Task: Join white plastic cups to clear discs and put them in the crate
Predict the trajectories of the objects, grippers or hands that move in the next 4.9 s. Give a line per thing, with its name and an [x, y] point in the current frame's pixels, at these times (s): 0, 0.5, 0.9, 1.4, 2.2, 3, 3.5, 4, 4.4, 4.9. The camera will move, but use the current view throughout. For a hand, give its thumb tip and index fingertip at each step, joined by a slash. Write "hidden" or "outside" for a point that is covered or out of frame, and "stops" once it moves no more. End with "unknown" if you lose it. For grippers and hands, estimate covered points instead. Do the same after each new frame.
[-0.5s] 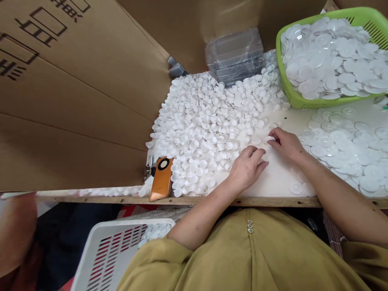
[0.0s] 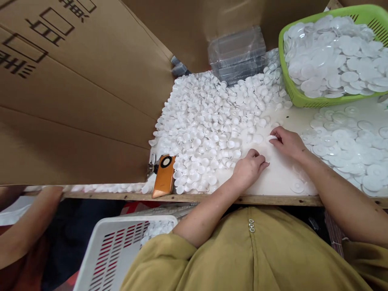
small white plastic cup: [267, 162] [257, 167] [255, 167] [255, 164] hidden hidden hidden hidden hidden hidden
clear plastic disc: [272, 138] [261, 154] [255, 167] [256, 164] hidden hidden hidden hidden hidden hidden
clear plastic disc: hidden hidden hidden hidden hidden hidden hidden hidden [299, 152] [290, 156]
left hand: [266, 163]/[264, 164] [257, 171]/[258, 166] [258, 171]/[256, 168] [258, 171]/[254, 165] [182, 200]/[183, 196] [259, 179]/[258, 172] [259, 181]/[254, 172] [252, 181]/[244, 181] [142, 252]/[133, 256] [233, 160]/[236, 160]
right hand: [271, 140]/[271, 136] [261, 153]/[264, 151] [251, 167]/[258, 162] [253, 166]/[259, 160] [299, 139]/[301, 143] [255, 172]/[262, 171] [252, 173]/[261, 169] [253, 172]/[259, 168] [298, 155]/[300, 148] [288, 157]/[295, 154]

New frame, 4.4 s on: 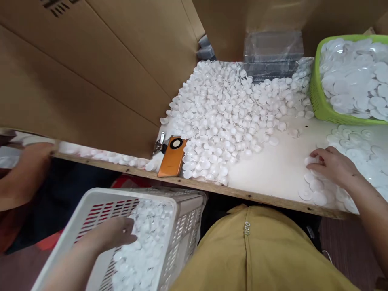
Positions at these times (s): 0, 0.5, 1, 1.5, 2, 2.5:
clear plastic disc: [311, 162] [304, 164] [278, 167] [269, 171] stops
left hand: [139, 230]/[129, 232] [249, 156]/[251, 156] [270, 175]/[269, 168] [271, 175]/[267, 170] [270, 178]/[268, 167] [269, 178]/[266, 171]
right hand: [310, 164]/[312, 158] [303, 164]/[309, 162] [277, 166]/[280, 166] [266, 169]/[274, 169] [265, 171]/[273, 166] [266, 171]/[272, 170]

